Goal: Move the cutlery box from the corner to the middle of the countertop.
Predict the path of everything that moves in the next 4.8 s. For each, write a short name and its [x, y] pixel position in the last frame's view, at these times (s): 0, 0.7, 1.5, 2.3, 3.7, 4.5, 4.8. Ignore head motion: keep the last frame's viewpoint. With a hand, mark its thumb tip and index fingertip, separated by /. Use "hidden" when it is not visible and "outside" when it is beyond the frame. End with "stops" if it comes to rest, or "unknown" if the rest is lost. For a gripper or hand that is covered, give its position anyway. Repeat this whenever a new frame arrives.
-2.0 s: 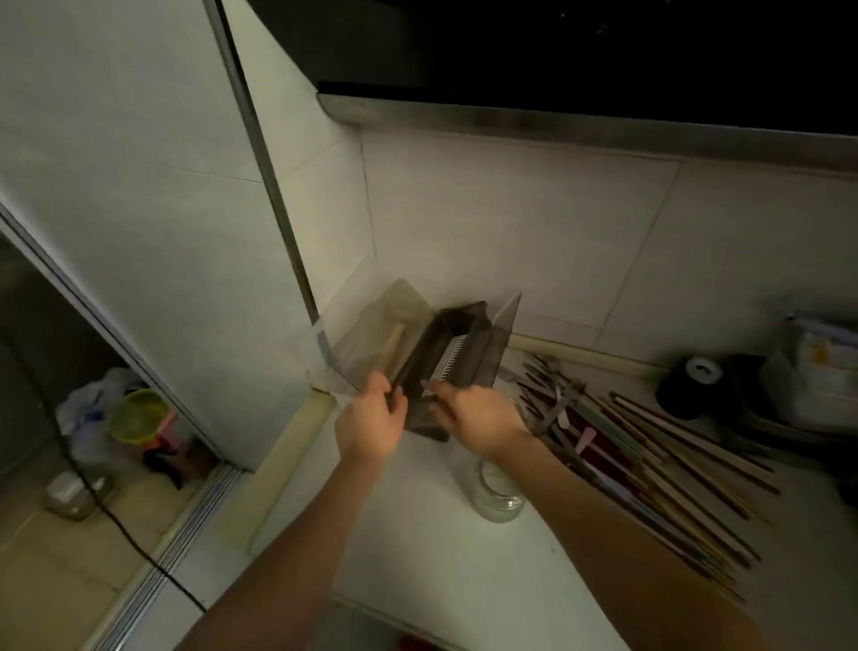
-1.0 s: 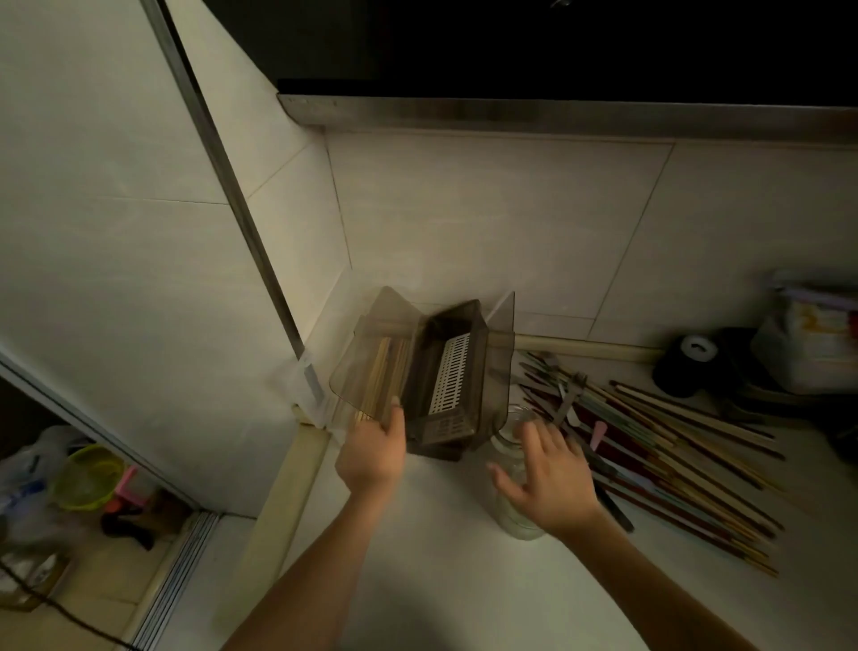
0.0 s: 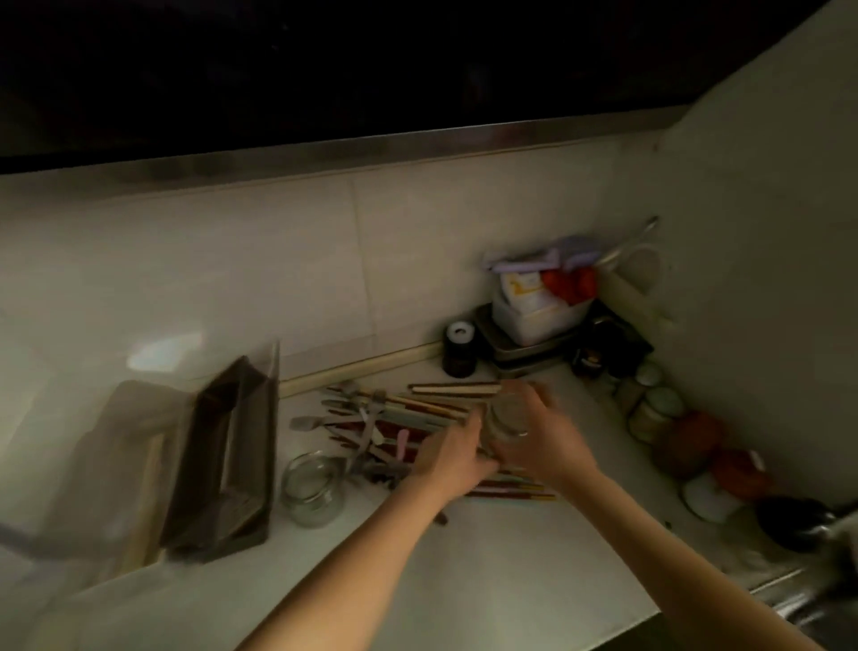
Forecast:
clear glass jar: [507, 423] [560, 377] hidden [566, 374] stops
clear glass jar: [312, 489] [312, 489] [312, 489] [330, 491] [602, 400] [603, 403] [595, 403]
left hand: [499, 457]/[480, 403] [555, 380]/[553, 372] [525, 376]/[531, 370] [315, 511]/[327, 451] [608, 418]/[588, 378] [602, 398]/[600, 370] [592, 387]/[594, 356]
right hand: [482, 441]/[500, 385] [559, 386]/[563, 346] [527, 379]/[535, 343] [335, 531]/[322, 442] [583, 435]/[614, 396] [596, 409]/[609, 369] [600, 418]/[605, 370]

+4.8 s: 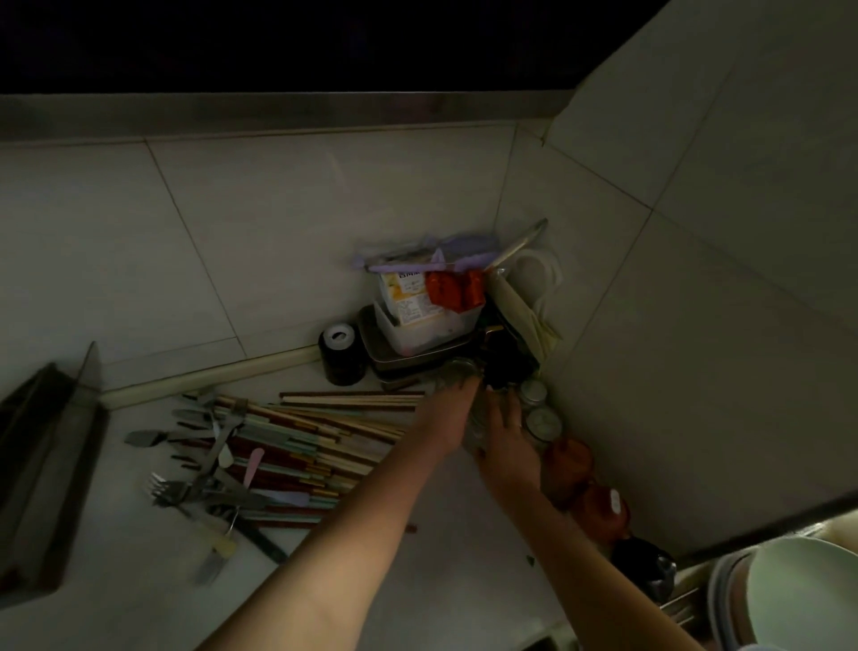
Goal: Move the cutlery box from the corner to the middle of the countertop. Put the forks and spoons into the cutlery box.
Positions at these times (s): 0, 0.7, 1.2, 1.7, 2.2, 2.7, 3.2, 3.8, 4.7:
smoky lidded cutlery box with white drain insert: [34, 477] [34, 477] [40, 463] outside [22, 581] outside outside [143, 624] [121, 624]
left hand: [470, 408]/[478, 372] [141, 492]/[143, 450] outside outside outside outside outside outside outside
right hand: [478, 441]/[489, 387] [231, 489]/[225, 457] outside outside outside outside [252, 574]/[243, 537] [275, 535]/[265, 494] [228, 559]/[180, 530]

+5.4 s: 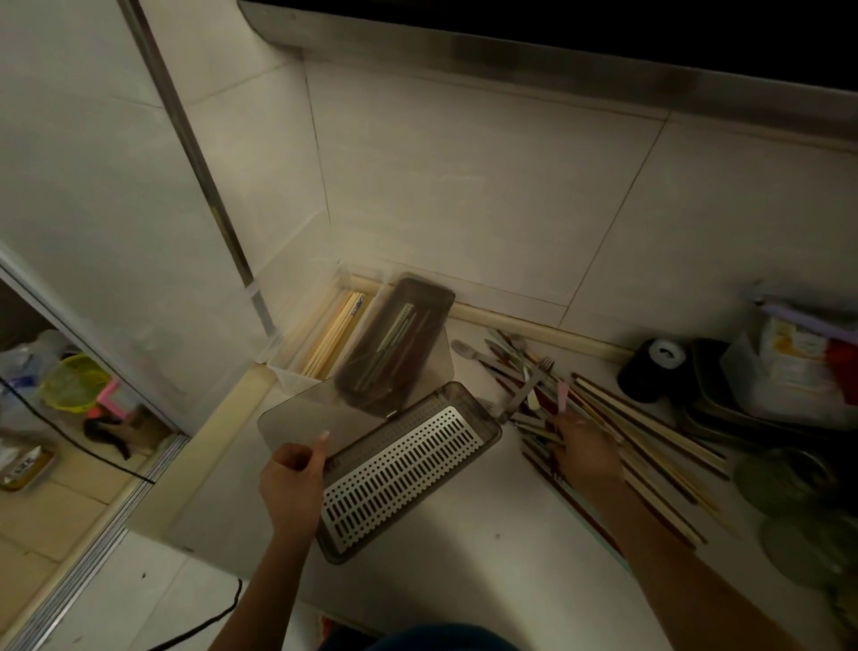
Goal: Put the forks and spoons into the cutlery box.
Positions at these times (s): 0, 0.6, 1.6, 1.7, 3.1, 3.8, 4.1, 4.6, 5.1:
smoky lidded cutlery box with white drain insert: [404, 474] [408, 469] [410, 467] [410, 467] [415, 469] [412, 469] [412, 469] [420, 473] [422, 477]
silver metal fork: [527, 388] [560, 382] [403, 447] stops
pink-handled fork: [562, 399] [562, 399] [558, 412] [558, 413] [534, 386] [414, 458] [396, 451] [446, 465] [446, 465]
left hand: [322, 436]/[324, 457] [329, 425]/[330, 449] [330, 423]/[334, 444] [331, 423]/[334, 443] [339, 419]/[339, 442] [340, 417]/[340, 442] [339, 417]/[339, 443] [352, 415]/[348, 442] [358, 414]/[356, 439]
right hand: [556, 440]/[551, 416] [593, 398]/[587, 405] [554, 462]/[538, 440] [550, 457]/[537, 434] [536, 385]/[528, 383] [422, 447]/[416, 452] [410, 440]/[397, 440] [527, 426]/[517, 416] [591, 489]/[591, 463]

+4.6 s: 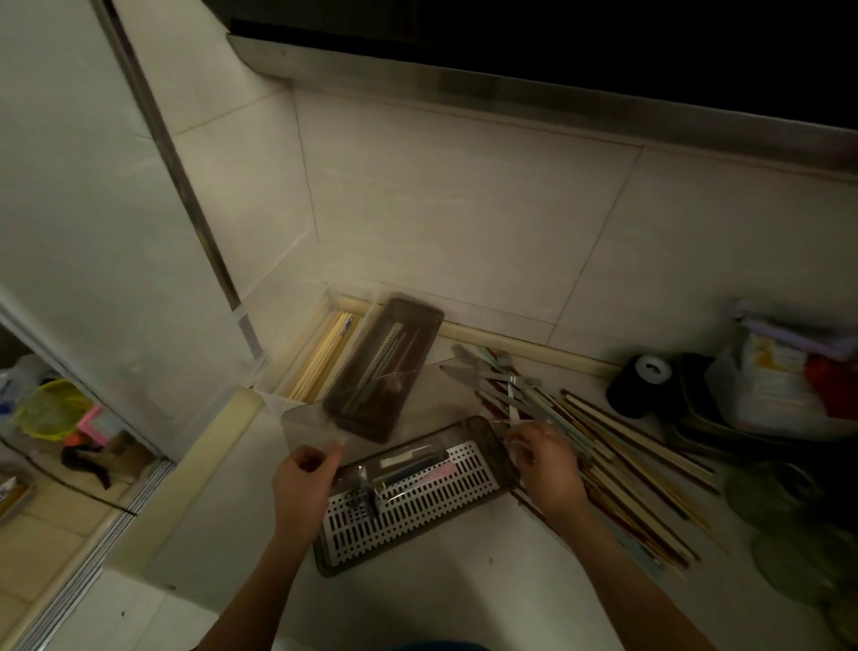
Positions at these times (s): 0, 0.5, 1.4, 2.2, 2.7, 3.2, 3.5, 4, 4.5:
smoky lidded cutlery box with white drain insert: [409, 497] [411, 500] [411, 500] [412, 506] [413, 510] [406, 531] [407, 529] [518, 574] [609, 594]
dark-handled fork: hidden [553, 493] [542, 486] [548, 483] [530, 485] [425, 526] [425, 526] [425, 526] hidden
left hand: [339, 439]/[335, 467] [345, 438]/[343, 463] [345, 437]/[342, 466] [350, 436]/[344, 467] [361, 434]/[353, 459] [367, 439]/[360, 455] [375, 433]/[369, 450] [491, 457]/[479, 464] [478, 429]/[487, 425]
right hand: [516, 444]/[506, 435] [582, 506]/[581, 480] [561, 498]/[554, 476] [546, 556]/[579, 531] [558, 482]/[548, 487] [558, 580]/[567, 537] [563, 552]/[590, 520] [624, 569]/[618, 577] outside

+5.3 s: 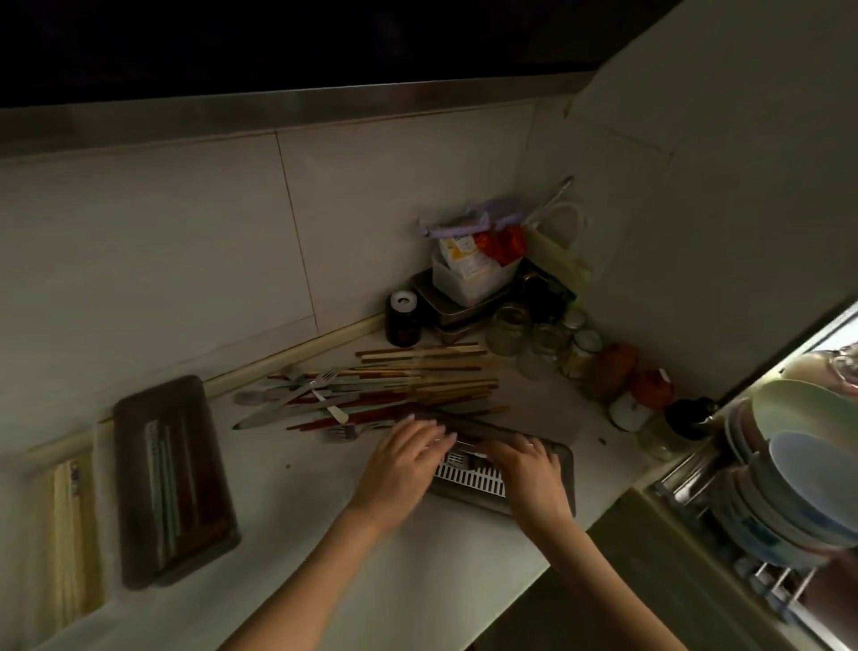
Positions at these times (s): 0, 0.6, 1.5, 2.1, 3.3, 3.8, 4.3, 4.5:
pink-handled fork: [362, 430] [362, 430] hidden hidden [360, 421] [342, 428] [303, 473] [313, 465]
silver metal fork: hidden hidden hidden hidden hidden [361, 407] [343, 410] [407, 422]
left hand: [435, 468]/[450, 439] [321, 414]/[332, 384] [417, 467]/[432, 451] [373, 454]/[375, 450] [323, 432]/[328, 425] [305, 420]/[309, 410] [273, 427]/[278, 383] [273, 436]/[278, 411]
right hand: [498, 456]/[476, 437] [510, 487]/[499, 456] [446, 486]/[442, 441] [533, 463]/[527, 470] [497, 476]/[484, 457] [391, 426]/[381, 397] [369, 411]/[352, 407] [440, 424]/[433, 413]

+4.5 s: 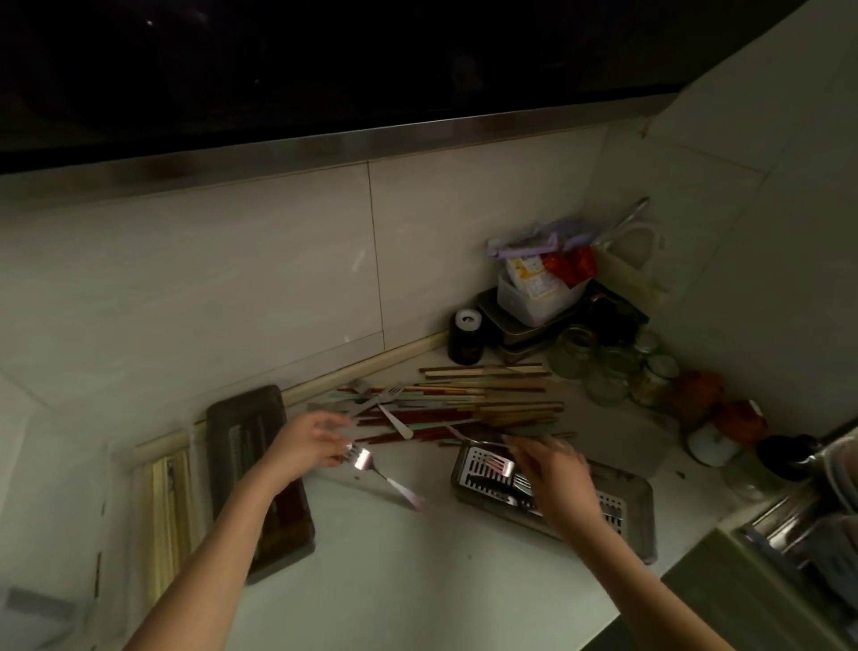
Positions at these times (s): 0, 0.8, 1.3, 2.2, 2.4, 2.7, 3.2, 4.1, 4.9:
pink-handled fork: [386, 479] [410, 438] [523, 480] [528, 482] [528, 482] [528, 482] [528, 482] hidden hidden
silver metal fork: [480, 442] [541, 493] [541, 493] [541, 493] [541, 493] [541, 493] [541, 493] hidden hidden
slim silver fork: [360, 409] [360, 409] [360, 409] [360, 409] [360, 409] [360, 409] [367, 404] [494, 429] [533, 494]
small white-handled utensil: [397, 423] [397, 423] [397, 423] [397, 423] [397, 423] [384, 410] [388, 417] [398, 435] [398, 435]
left hand: [349, 448]/[353, 423] [381, 402]/[392, 398] [459, 451]/[453, 440] [435, 459]/[441, 467] [402, 437]/[423, 403] [398, 434]/[410, 418] [409, 446]/[421, 419] [519, 398]/[526, 393] [469, 479]/[455, 495]
right hand: [513, 446]/[504, 434] [424, 474]/[413, 455] [550, 480]/[547, 491] [564, 510]/[548, 491] [564, 510]/[549, 497] [563, 513]/[548, 497] [561, 510]/[548, 498] [490, 427]/[484, 427] [581, 494]/[562, 508]

